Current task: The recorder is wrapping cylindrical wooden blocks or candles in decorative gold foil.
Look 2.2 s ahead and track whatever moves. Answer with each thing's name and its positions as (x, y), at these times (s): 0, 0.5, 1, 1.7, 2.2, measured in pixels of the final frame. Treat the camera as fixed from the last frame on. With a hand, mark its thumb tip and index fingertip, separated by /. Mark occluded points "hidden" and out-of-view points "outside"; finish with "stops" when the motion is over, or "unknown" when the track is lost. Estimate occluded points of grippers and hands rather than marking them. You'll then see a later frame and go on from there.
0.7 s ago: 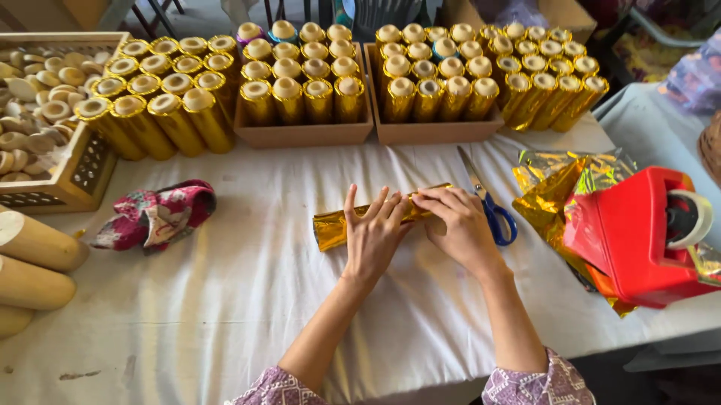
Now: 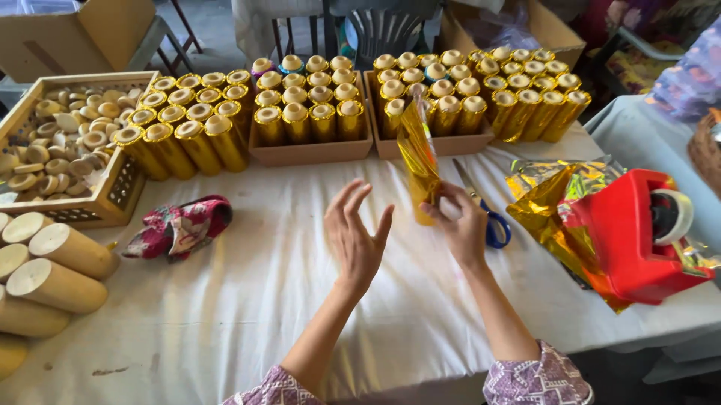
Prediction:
gold foil-wrapped cylinder: (421, 171) (410, 197) (413, 196) (411, 197) (407, 212)
left hand: (392, 208)/(362, 184) (415, 246)/(389, 199) (406, 250)/(385, 210) (384, 165)/(386, 155) (463, 135)/(429, 113)
right hand: (423, 205)/(437, 183) (414, 231)/(418, 204) (411, 246)/(415, 215) (404, 252)/(407, 219) (398, 257)/(410, 223)

